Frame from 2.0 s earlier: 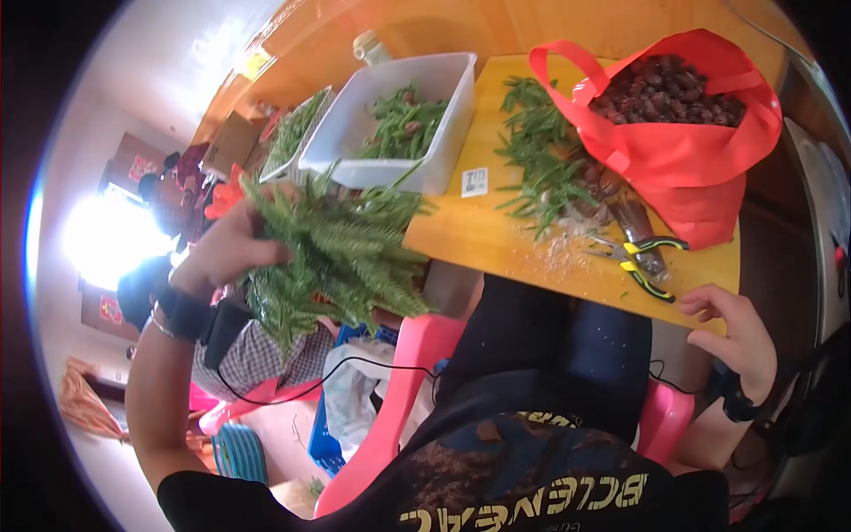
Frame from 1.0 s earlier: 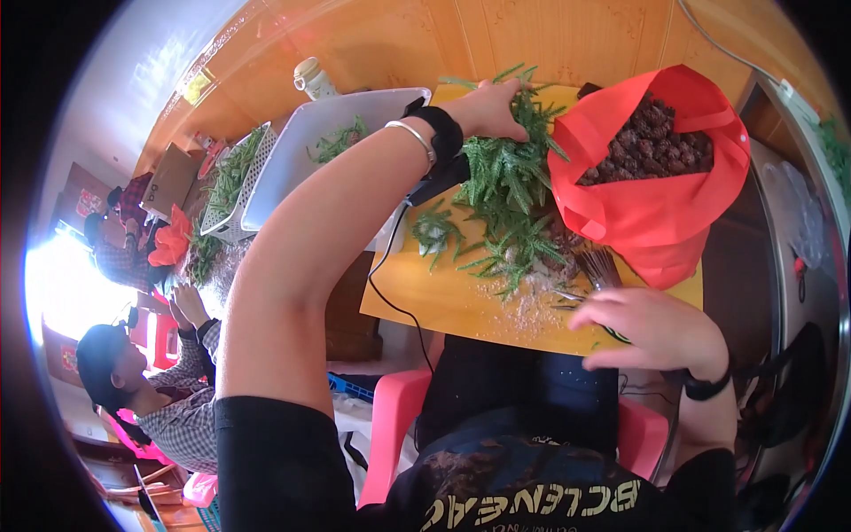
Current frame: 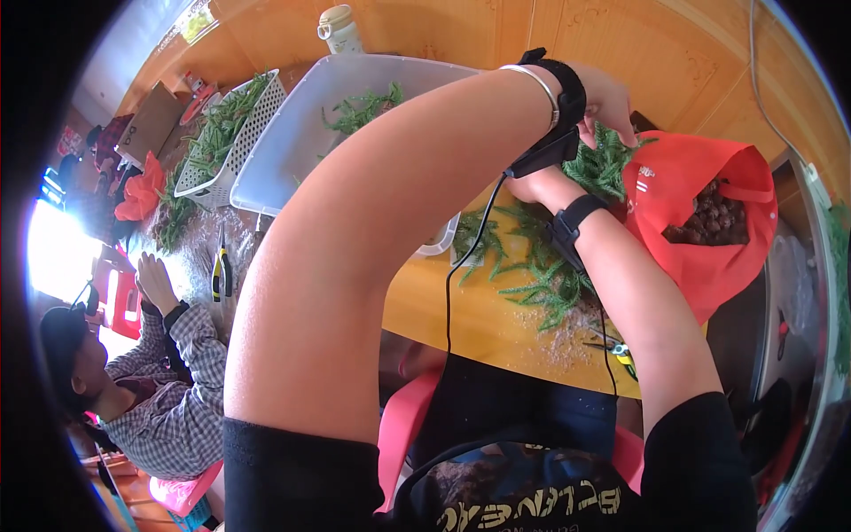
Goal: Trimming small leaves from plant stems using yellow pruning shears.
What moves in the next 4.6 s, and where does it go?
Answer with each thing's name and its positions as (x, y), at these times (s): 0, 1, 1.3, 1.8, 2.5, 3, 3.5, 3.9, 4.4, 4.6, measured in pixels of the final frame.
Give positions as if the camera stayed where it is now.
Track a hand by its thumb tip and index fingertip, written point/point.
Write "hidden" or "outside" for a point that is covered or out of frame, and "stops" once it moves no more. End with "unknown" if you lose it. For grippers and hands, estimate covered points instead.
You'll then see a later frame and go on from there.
bunch of green pine sprigs: (598, 166) (561, 173) stops
single green pine sprig: (551, 286) (551, 286) (551, 286) (551, 286) (551, 286) (564, 283) (548, 257) (561, 274) (575, 299) (586, 316)
left hand: (634, 150)/(622, 117) (551, 121)/(543, 109) (549, 203)/(540, 174) (540, 229)/(523, 185) (502, 299)/(497, 282) (545, 308)/(553, 291) (510, 273)/(531, 261) (521, 289)/(548, 279) (566, 329)/(578, 262) (566, 330)/(567, 312)
right hand: (505, 168)/(498, 153) (569, 194)/(558, 179) (576, 173)/(569, 169) (660, 205)/(668, 166) (740, 377)/(748, 361) (633, 357)/(639, 339) (605, 304)/(602, 270) (589, 306)/(593, 265) (602, 325)/(606, 293) (605, 332)/(618, 309)

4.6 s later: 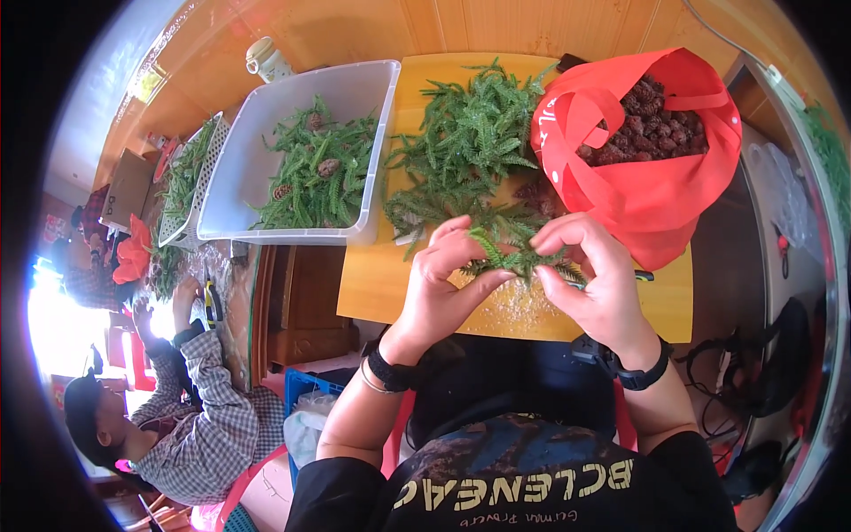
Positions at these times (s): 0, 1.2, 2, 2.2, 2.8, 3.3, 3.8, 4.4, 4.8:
single green pine sprig: (519, 261) (512, 279) (511, 280) (509, 278) (513, 283) (505, 291) (512, 301) (513, 313) (511, 293)
yellow and black pliers: (641, 275) (641, 275) (641, 275) (595, 292) (643, 292) (612, 316) (600, 322) (589, 314) (583, 301)
left hand: (505, 280)/(500, 261) (506, 292)/(516, 266) (502, 274)/(500, 246) (502, 279)/(498, 253) (497, 278)/(494, 274) (497, 308)/(498, 306) (501, 319)/(507, 316) (501, 312)/(492, 323) (509, 294)/(506, 277)
right hand: (542, 274)/(543, 245) (541, 273)/(547, 262) (614, 324)/(610, 272) (614, 319)/(606, 271) (642, 330)/(629, 274) (640, 343)/(606, 323) (603, 377)/(588, 348) (591, 360)/(589, 337) (590, 357)/(581, 334)

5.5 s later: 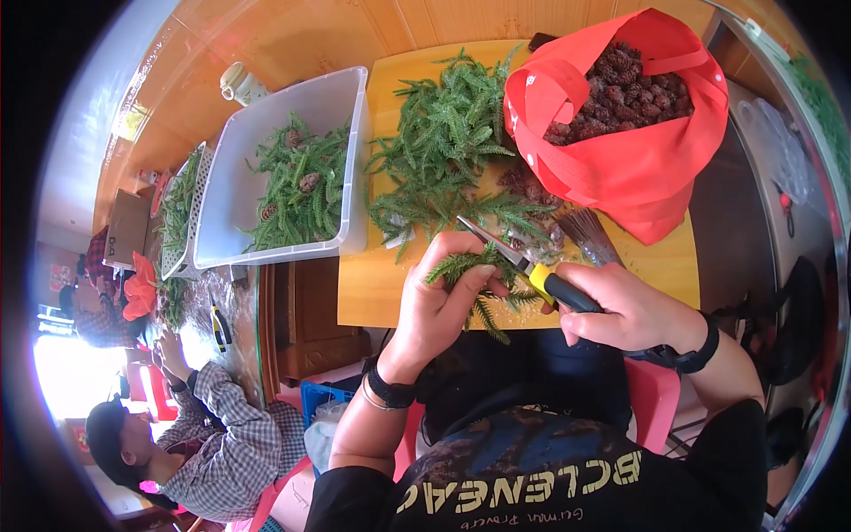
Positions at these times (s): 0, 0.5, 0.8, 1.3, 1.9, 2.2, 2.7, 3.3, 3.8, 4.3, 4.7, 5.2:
single green pine sprig: (487, 271) (486, 272) (489, 273) (488, 291) (486, 276) (449, 268) (435, 244) stops
yellow and black pliers: (539, 274) (532, 274) (532, 274) (580, 256) (582, 275) (596, 271) (574, 310) (642, 303) (647, 263) (653, 264) stops
left hand: (484, 269)/(483, 252) (482, 269)/(480, 250) (485, 272)/(484, 255) (478, 299)/(471, 294) (471, 298)/(460, 290) (435, 244)/(428, 232) (462, 244)/(460, 198) (517, 257)/(521, 218) (548, 219)/(559, 202) (543, 206)/(558, 192) (542, 222)/(549, 208) (554, 233)/(543, 217)
right hand: (571, 326)/(558, 309) (556, 315)/(552, 308) (553, 308)/(553, 303) (598, 299)/(578, 285) (612, 302)/(583, 311) (620, 301)/(607, 312) (605, 352)/(585, 338) (666, 341)/(659, 340) (654, 311)/(663, 294) (605, 257)/(609, 238) (575, 236)/(575, 226) (583, 234)/(584, 227)

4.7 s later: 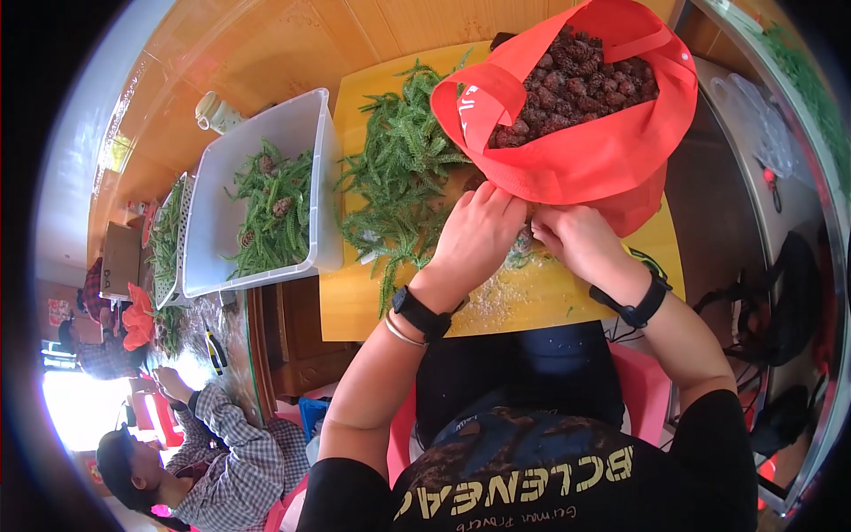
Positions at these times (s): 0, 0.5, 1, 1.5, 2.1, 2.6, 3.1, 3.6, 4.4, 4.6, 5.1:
small brown pine cone: hidden hidden (530, 234) (495, 249) (492, 259) (498, 255) (499, 271) (500, 288) (518, 290) stops
thin brown wire: hidden hidden (577, 210) (520, 242) (485, 247) (482, 246) (513, 262) (516, 282) hidden hidden hidden
left hand: (510, 224)/(516, 210) (524, 234)/(511, 219) (538, 242)/(529, 225) (486, 261)/(477, 235) (496, 278)/(488, 239) (499, 275)/(487, 231) (481, 278)/(495, 251) (474, 278)/(495, 270) (515, 300)/(519, 283) stops
right hand: (546, 235)/(545, 225) (552, 233)/(551, 226) (615, 233)/(600, 216) (557, 254)/(539, 236) (530, 266)/(527, 256) (527, 265)/(529, 247) (532, 268)/(529, 251) (534, 290)/(527, 265) (547, 301)/(519, 268) (548, 293)/(531, 259) (532, 275)/(526, 263)

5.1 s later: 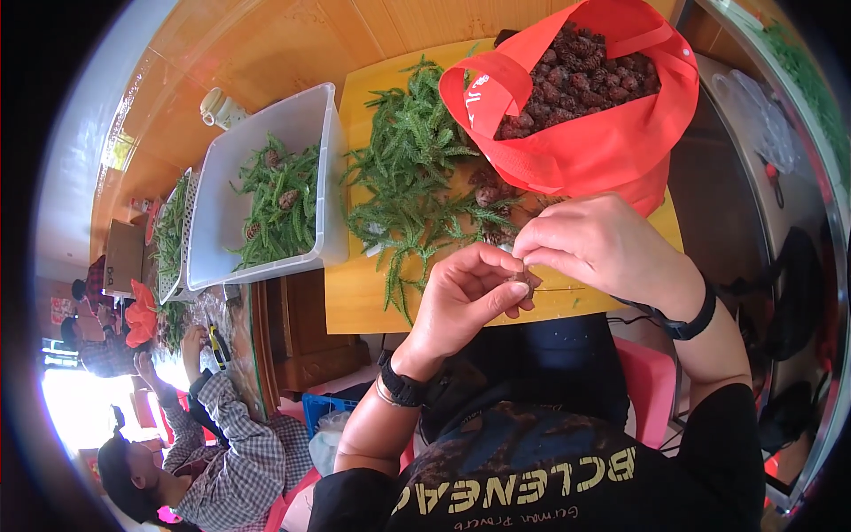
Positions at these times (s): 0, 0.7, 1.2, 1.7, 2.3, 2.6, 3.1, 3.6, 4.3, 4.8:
yellow and black pliers: (637, 247) (637, 247) (637, 247) (637, 247) (637, 247) (637, 247) (637, 247) (637, 247) (622, 248) (632, 284)
small brown pine cone: (527, 281) (523, 279) (530, 282) (514, 277) (514, 283) (519, 284) (520, 275) (525, 271) (496, 255) (498, 255)
thin brown wire: hidden hidden hidden (519, 237) (528, 262) (531, 263) (535, 247) (533, 251) (500, 238) (509, 236)
left hand: (519, 287)/(519, 270) (515, 281)/(511, 272) (521, 281)/(518, 270) (494, 274)/(495, 257) (501, 283)/(502, 265) (506, 288)/(508, 269) (518, 287)/(507, 265) (517, 278)/(513, 265) (482, 262)/(481, 243) (476, 254)/(477, 239)
right hand: (537, 262)/(531, 249) (541, 266)/(541, 239) (555, 289)/(541, 257) (541, 281)/(536, 246) (534, 282)/(534, 249) (533, 281)/(533, 264) (532, 280)/(543, 270) (532, 270)/(545, 265) (631, 275)/(640, 252) (641, 312)/(664, 305)

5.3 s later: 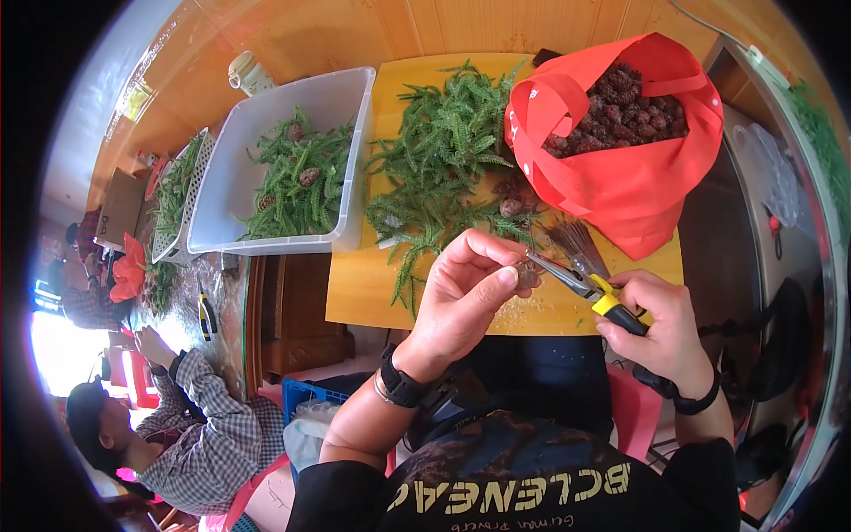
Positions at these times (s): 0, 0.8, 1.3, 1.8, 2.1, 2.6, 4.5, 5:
single green pine sprig: (420, 243) (420, 243) (420, 243) (420, 243) (420, 243) (420, 243) (477, 254) (508, 248)
yellow and black pliers: (598, 295) (597, 291) (599, 289) (603, 292) (606, 293) (652, 280) (632, 279) (632, 279)
small brown pine cone: (525, 274) (518, 262) (522, 256) (527, 262) (531, 263) (505, 254) (513, 323) (522, 323)
thin brown wire: (528, 254) (527, 244) (527, 240) (529, 243) (532, 244) (508, 242) hidden hidden
left hand: (506, 274)/(504, 259) (503, 252)/(514, 243) (510, 249)/(518, 238) (527, 278)/(519, 260) (524, 273)/(523, 264) (502, 262)/(495, 238) (467, 278)/(457, 258) (495, 305)/(499, 279)
right hand: (610, 327)/(639, 319) (600, 319)/(626, 312) (602, 314)/(630, 313) (603, 318)/(632, 315) (606, 318)/(633, 314) (657, 311)/(678, 303) (513, 325)/(504, 302) (526, 330)/(510, 292)

